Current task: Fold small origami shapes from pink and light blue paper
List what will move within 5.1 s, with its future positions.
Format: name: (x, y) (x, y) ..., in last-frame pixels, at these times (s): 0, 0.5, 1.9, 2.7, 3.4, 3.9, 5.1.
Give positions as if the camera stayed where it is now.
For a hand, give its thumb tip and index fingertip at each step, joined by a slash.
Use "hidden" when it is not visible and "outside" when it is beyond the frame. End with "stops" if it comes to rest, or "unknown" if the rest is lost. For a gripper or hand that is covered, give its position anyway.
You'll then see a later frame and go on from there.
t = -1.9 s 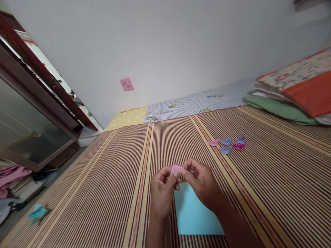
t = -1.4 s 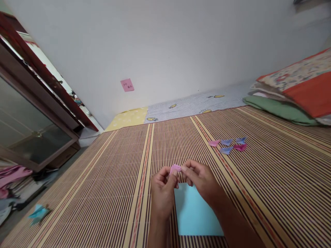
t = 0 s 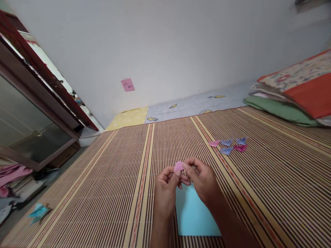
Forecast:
small pink origami piece: (178, 167) (177, 167) (178, 167) (183, 173) (184, 175) stops
left hand: (181, 168)/(185, 174) (178, 166)/(180, 178) (174, 165)/(176, 166) (178, 169)/(180, 172) (177, 169)/(176, 172) (177, 171)/(176, 173) (180, 169)/(179, 176)
right hand: (182, 163)/(184, 169) (179, 166)/(182, 173) (183, 166)/(183, 173) (187, 169)/(187, 177) (191, 171)/(192, 180) stops

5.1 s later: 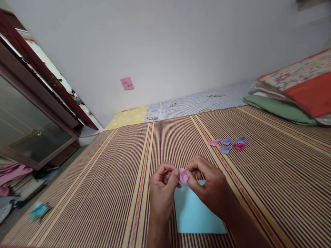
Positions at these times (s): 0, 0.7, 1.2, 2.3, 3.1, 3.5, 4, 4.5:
right hand: (188, 170)/(190, 177) (190, 170)/(191, 176) (190, 171)/(190, 177) (190, 172)/(188, 177) (184, 171)/(182, 175) (184, 173)/(180, 178) (186, 174)/(185, 181) (185, 174)/(183, 180)

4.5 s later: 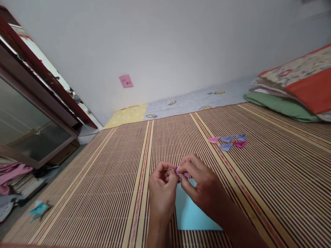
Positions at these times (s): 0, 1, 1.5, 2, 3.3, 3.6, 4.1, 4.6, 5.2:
small pink origami piece: (179, 172) (178, 174) (180, 174) (181, 174) (182, 179) (182, 175) (183, 177) (181, 174) (182, 172)
left hand: (177, 170)/(177, 170) (175, 169)/(175, 172) (178, 169)/(177, 170) (178, 168)/(178, 170) (186, 174)/(183, 177) (183, 172)/(181, 176) (182, 173)/(183, 177) (178, 174)/(184, 179) (177, 172)/(182, 177)
right hand: (184, 172)/(181, 178) (186, 174)/(183, 179) (186, 173)/(185, 179) (187, 172)/(186, 178) (185, 173)/(184, 179) (186, 171)/(184, 172) (187, 174)/(181, 178) (189, 174)/(186, 183) (192, 171)/(189, 182)

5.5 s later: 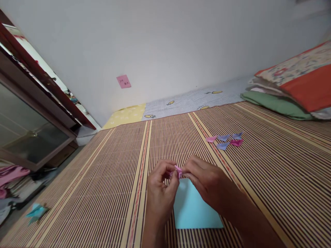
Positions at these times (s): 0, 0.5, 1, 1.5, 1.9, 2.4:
left hand: (175, 170)/(179, 175) (178, 169)/(180, 172) (176, 170)/(178, 174) (167, 161)/(169, 159) (174, 164)/(174, 165) (177, 165)/(177, 165)
right hand: (187, 171)/(184, 181) (187, 171)/(182, 174) (187, 169)/(184, 179) (189, 167)/(185, 175) (184, 170)/(179, 173) (186, 167)/(186, 171)

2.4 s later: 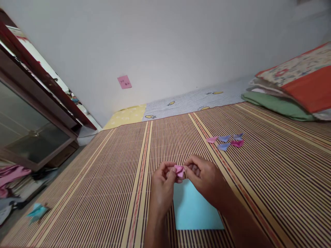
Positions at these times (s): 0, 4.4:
small pink origami piece: (179, 171) (239, 172)
left hand: (178, 165)/(178, 166) (188, 205)/(191, 215)
right hand: (186, 167)/(186, 172) (253, 173)/(242, 171)

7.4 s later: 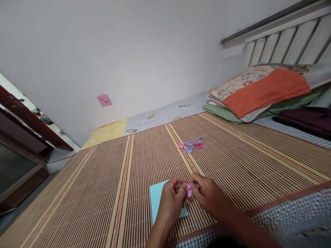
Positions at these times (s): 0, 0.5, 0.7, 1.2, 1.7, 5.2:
small pink origami piece: (189, 189) (189, 188) (190, 188) (190, 190) (189, 188) (208, 142)
right hand: (193, 185)/(192, 190) (195, 182)/(195, 187) (195, 184)/(194, 190) (194, 184)/(196, 192) (195, 184)/(196, 188) (205, 141)/(205, 137)

